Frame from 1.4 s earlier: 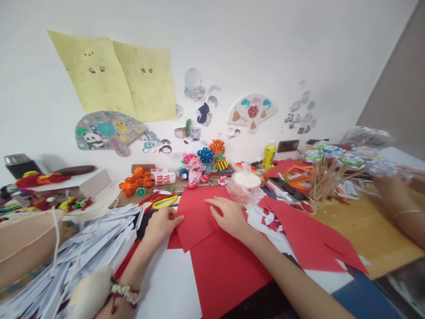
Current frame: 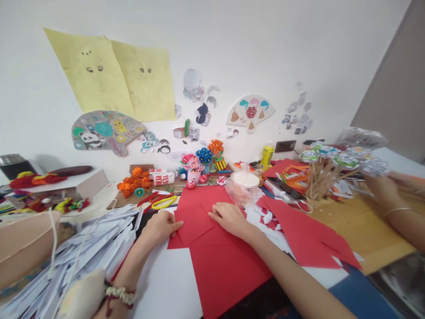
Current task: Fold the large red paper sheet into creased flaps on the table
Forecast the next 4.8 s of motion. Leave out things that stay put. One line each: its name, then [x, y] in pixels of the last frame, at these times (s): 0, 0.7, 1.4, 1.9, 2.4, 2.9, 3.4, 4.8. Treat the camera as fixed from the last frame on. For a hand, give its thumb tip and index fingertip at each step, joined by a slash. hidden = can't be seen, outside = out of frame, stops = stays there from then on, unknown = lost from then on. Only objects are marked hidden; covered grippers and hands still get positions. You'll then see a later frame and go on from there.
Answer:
small red paper square: [195, 224] [194, 221] [195, 225] [189, 225] [178, 210] [192, 217] [194, 221] [198, 228]
small red paper square: hidden hidden hidden hidden [208, 216] [213, 228] [220, 229] [201, 228]
left hand: [184, 224]/[173, 232] [183, 227]/[172, 235] [184, 232]/[170, 242] [176, 227]/[166, 234] [165, 206]/[162, 212] [180, 210]/[176, 218] [185, 214]/[178, 223] [188, 220]/[181, 228]
right hand: [210, 213]/[218, 219] [211, 213]/[215, 217] [211, 214]/[216, 217] [211, 214]/[218, 219] [216, 206]/[214, 201] [214, 213]/[211, 202] [214, 208]/[209, 201] [221, 210]/[213, 207]

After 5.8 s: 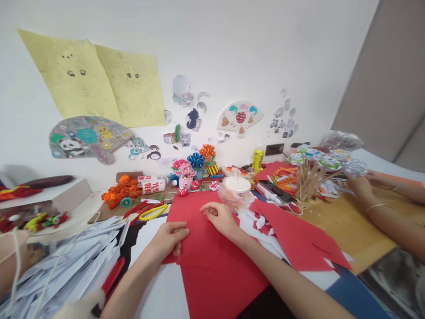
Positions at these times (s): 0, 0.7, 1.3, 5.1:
small red paper square: [200, 245] [203, 265] [188, 240] [151, 220]
small red paper square: [202, 245] [203, 265] [190, 239] [156, 220]
left hand: [194, 230]/[192, 228] [203, 240]/[187, 246] [183, 220]/[169, 230] [139, 211]/[136, 215]
right hand: [209, 215]/[200, 213] [208, 216]/[199, 214] [210, 197]/[203, 201] [208, 217]/[203, 207]

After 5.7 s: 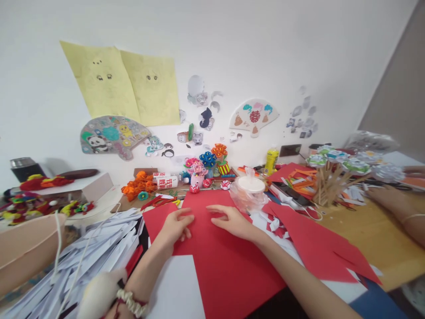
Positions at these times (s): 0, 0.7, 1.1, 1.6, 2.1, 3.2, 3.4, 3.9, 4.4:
creased red paper sheet: [201, 229] [200, 227] [200, 203] [206, 206] [212, 209] [210, 214] stops
left hand: [198, 217]/[195, 213] [200, 222]/[197, 220] [190, 206]/[183, 211] [185, 220]/[203, 192] [197, 226]/[213, 200] [205, 211]/[200, 204] stops
right hand: [213, 221]/[206, 207] [214, 216]/[209, 203] [218, 212]/[215, 201] [221, 206]/[217, 193] [221, 205]/[216, 192] [218, 206]/[219, 206] stops

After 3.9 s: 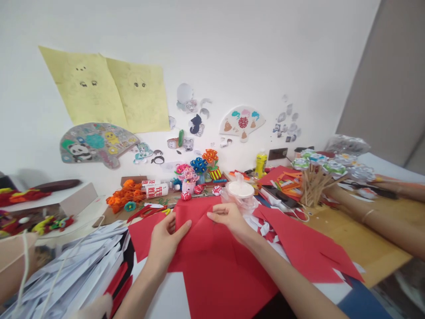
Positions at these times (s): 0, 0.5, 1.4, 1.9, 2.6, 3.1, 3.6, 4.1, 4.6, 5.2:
creased red paper sheet: [198, 225] [197, 225] [195, 230] [196, 234] [198, 230] [201, 224] [200, 220] [197, 223] [209, 257] [207, 271]
left hand: [194, 221]/[190, 217] [194, 221]/[190, 215] [182, 214]/[179, 226] [180, 213]/[179, 226] [185, 217]/[176, 236] [188, 224]/[175, 240] [189, 225]/[181, 239] [180, 220]/[173, 232] [192, 237]/[182, 250] [197, 239]/[192, 248]
right hand: [208, 216]/[208, 217] [208, 216]/[209, 218] [209, 220]/[212, 222] [208, 222]/[214, 223] [209, 217]/[215, 216] [211, 213]/[219, 214] [214, 210]/[218, 211] [211, 212]/[213, 213] [205, 224]/[204, 226] [200, 237]/[201, 238]

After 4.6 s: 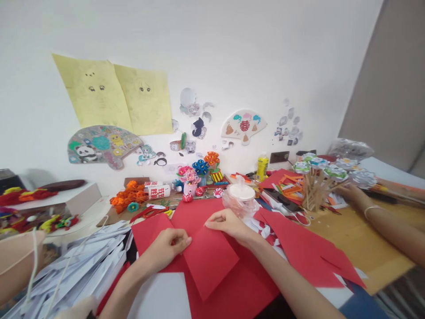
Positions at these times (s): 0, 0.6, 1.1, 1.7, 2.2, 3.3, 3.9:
creased red paper sheet: [210, 259] [208, 272] [209, 269] [204, 243] [202, 271] [198, 239] [200, 220]
left hand: [194, 238]/[184, 251] [198, 240]/[194, 249] [194, 241]/[188, 248] [193, 222]/[189, 233] [202, 229]/[199, 243] [182, 217]/[182, 224] [196, 233]/[202, 232]
right hand: [206, 226]/[205, 228] [201, 238]/[202, 240] [203, 233]/[205, 235] [210, 216]/[210, 219] [205, 238]/[207, 246] [206, 224]/[211, 230] [212, 210]/[221, 226]

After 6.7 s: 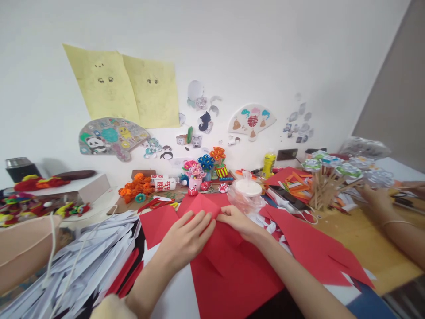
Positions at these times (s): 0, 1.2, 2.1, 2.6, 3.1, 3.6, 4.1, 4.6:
creased red paper sheet: [211, 226] [213, 239] [215, 256] [219, 249] [214, 243] [212, 257] [178, 235] [205, 229]
left hand: [202, 232]/[215, 224] [205, 219]/[207, 221] [209, 226]/[206, 235] [204, 231]/[201, 238] [195, 222]/[191, 233] [210, 223]/[205, 236] [173, 205]/[174, 213] [188, 207]/[188, 215]
right hand: [214, 217]/[212, 223] [213, 215]/[212, 213] [209, 225]/[209, 227] [211, 221]/[215, 221] [214, 216]/[215, 219] [210, 231]/[210, 238] [215, 222]/[219, 231] [221, 199]/[215, 215]

